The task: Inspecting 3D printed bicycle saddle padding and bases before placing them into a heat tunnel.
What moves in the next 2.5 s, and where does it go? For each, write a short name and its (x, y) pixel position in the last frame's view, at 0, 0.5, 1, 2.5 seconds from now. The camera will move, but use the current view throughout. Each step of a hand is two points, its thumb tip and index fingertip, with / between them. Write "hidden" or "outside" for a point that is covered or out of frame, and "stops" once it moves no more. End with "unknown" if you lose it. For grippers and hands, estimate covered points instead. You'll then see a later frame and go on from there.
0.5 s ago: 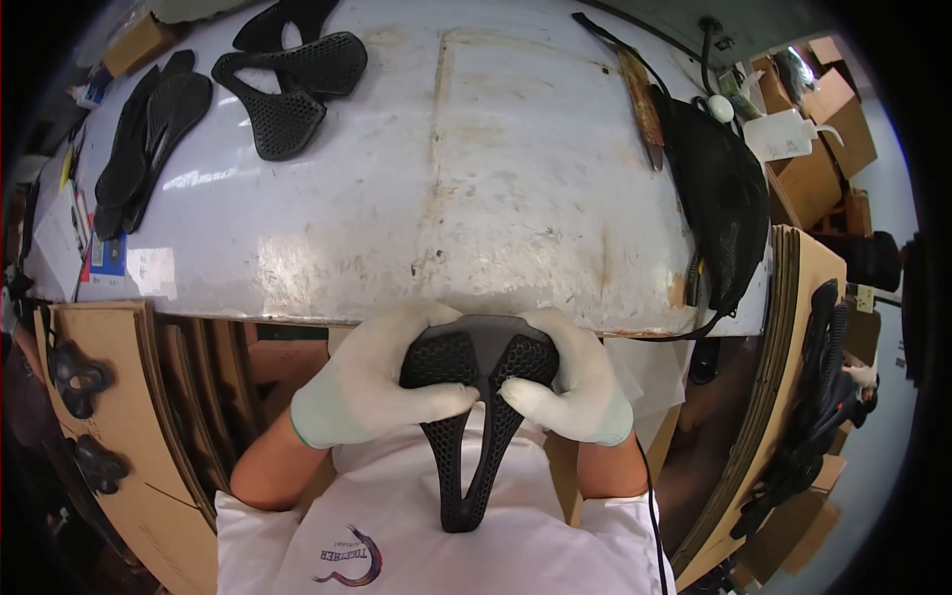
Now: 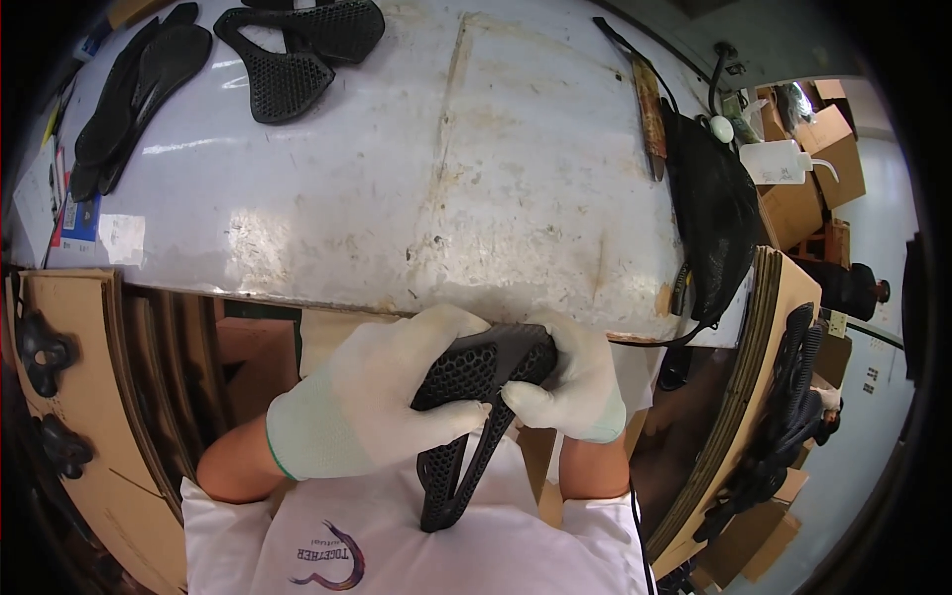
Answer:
black lattice bicycle saddle: (470, 405) (485, 409) (483, 398) (791, 452)
left hand: (480, 414)/(474, 342) (488, 372)/(459, 372) (446, 401)/(466, 357) (314, 103)/(297, 44)
right hand: (499, 396)/(511, 352) (529, 381)/(510, 369) (604, 353)/(498, 337) (752, 466)/(747, 442)

